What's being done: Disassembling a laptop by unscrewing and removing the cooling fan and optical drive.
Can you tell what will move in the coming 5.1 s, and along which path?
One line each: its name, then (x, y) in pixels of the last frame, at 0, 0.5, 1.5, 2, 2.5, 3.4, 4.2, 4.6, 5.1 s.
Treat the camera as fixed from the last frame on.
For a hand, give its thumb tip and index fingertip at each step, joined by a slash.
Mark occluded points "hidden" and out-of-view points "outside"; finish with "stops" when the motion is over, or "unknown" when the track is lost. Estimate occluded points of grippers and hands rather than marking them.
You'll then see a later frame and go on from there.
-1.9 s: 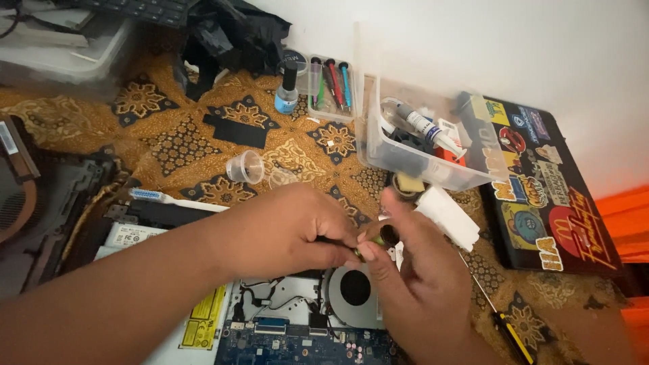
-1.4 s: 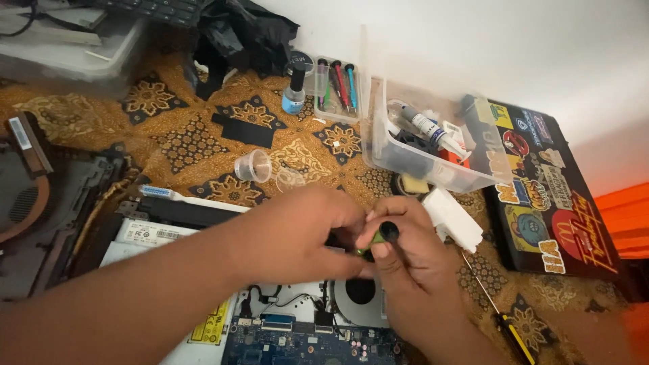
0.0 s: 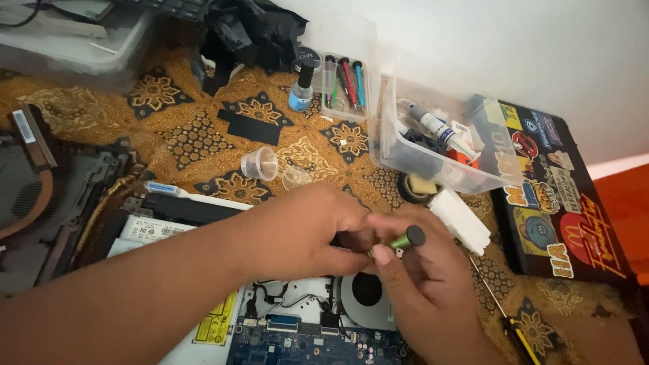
green precision screwdriver: (396, 243) (415, 241) (421, 238) (428, 240) (445, 234) (457, 306) (443, 317) (445, 319) hidden
left hand: (366, 266)/(349, 262) (376, 259)/(364, 258) (330, 260)/(336, 267) (342, 257)/(352, 254) (276, 183)/(312, 178) (313, 288)/(305, 294) (360, 334)/(371, 319) (361, 331)/(367, 317) (363, 359)/(363, 329)
right hand: (380, 249)/(368, 224) (390, 244)/(405, 219) (411, 233)/(429, 219) (422, 232)/(439, 214) (448, 223)/(465, 207) (440, 308)/(453, 298) (420, 328)/(428, 332) (420, 330)/(426, 334) (437, 354)/(402, 327)

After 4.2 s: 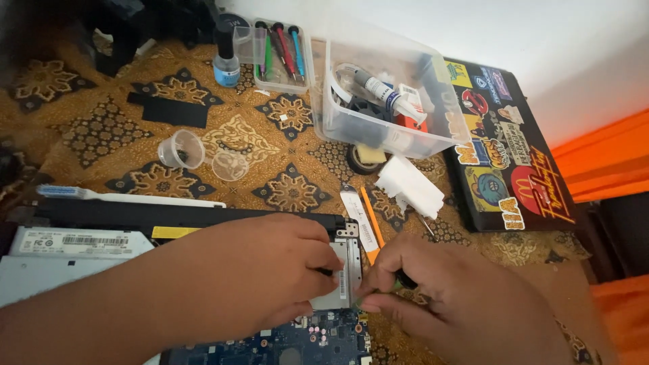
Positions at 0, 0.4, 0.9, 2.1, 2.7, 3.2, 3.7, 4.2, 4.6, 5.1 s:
green precision screwdriver: (390, 285) (392, 286) hidden (385, 321) (390, 298) hidden hidden hidden hidden (406, 293)
left hand: (306, 315)/(318, 298) (306, 312)/(314, 297) (308, 341)/(309, 310) (374, 344)/(366, 328) (366, 329)/(346, 320) (324, 308)/(339, 297) (326, 288)/(330, 296) (328, 290)/(335, 294) (328, 299)/(334, 296) (325, 321)/(354, 286)
right hand: (368, 300)/(376, 302) (367, 302)/(375, 304) (373, 326)/(338, 304) (380, 339)/(360, 269) (368, 308)/(365, 308) (385, 325)/(363, 331) (369, 323)/(374, 331) (370, 316)/(370, 326) (367, 313)/(352, 316) (419, 291)/(380, 299)

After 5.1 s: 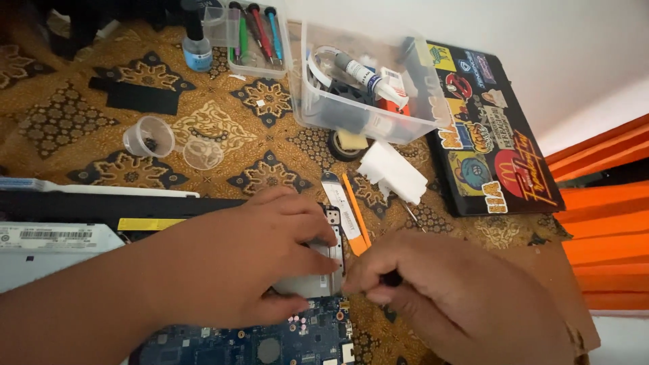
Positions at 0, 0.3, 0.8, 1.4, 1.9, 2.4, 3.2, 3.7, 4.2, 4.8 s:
green precision screwdriver: (383, 281) (386, 284) (378, 286) (377, 287) (380, 288) (378, 287) (379, 266) (391, 194) (394, 191) hidden
silver laptop cooling fan: (312, 282) (312, 282) (312, 282) (312, 282) (312, 282) (312, 282) (312, 282) (312, 282) (312, 282) (294, 266)
left hand: (303, 312)/(333, 275) (303, 307)/(326, 277) (303, 304)/(323, 285) (303, 306)/(326, 285) (304, 304)/(329, 283) (303, 305)/(327, 285) (322, 303)/(331, 284) (163, 137)/(182, 156) (99, 140)/(197, 124) (242, 287)/(254, 252)
right hand: (397, 278)/(357, 287) (388, 285)/(370, 303) (387, 283)/(361, 304) (380, 280)/(362, 307) (384, 279)/(365, 307) (373, 284)/(353, 301) (399, 266)/(395, 274) (419, 184)/(429, 189) (435, 179)/(445, 183) (318, 300)/(317, 237)

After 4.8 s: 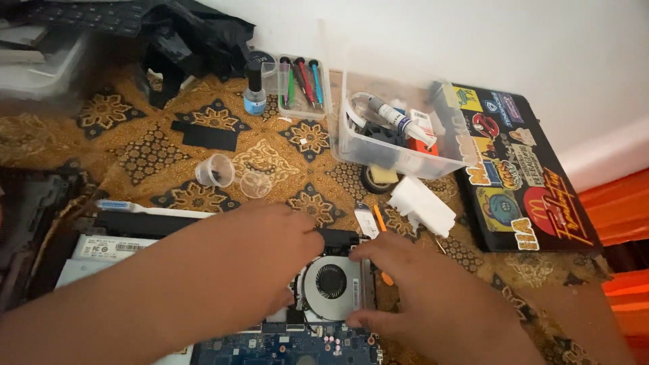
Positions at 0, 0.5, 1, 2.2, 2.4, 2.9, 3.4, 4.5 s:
silver laptop cooling fan: (333, 286) (332, 284) (333, 285) (341, 284) (341, 283) (346, 284) (361, 273) outside
left hand: (285, 303)/(296, 272) (299, 279)/(298, 263) (306, 278)/(311, 270) (289, 324)/(287, 338) (277, 313)/(265, 336) (314, 316)/(307, 327) (338, 256)/(336, 266) outside/(86, 193)
right hand: (351, 320)/(350, 262) (340, 326)/(344, 268) (341, 328)/(344, 263) (337, 328)/(340, 267) (337, 327)/(342, 265) (338, 329)/(339, 264) (347, 292)/(347, 261) (361, 291)/(366, 236)

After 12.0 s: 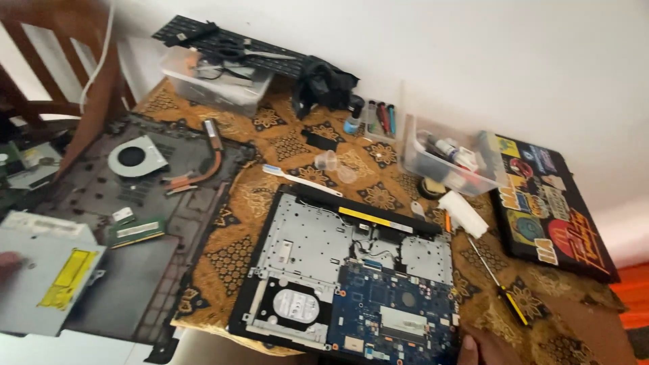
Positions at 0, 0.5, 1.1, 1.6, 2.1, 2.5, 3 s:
right hand: (467, 334)/(461, 324) (462, 333)/(459, 323) (463, 335)/(459, 320) (458, 334)/(453, 321) (453, 330)/(451, 322) (455, 332)/(458, 317) (446, 333)/(456, 313)

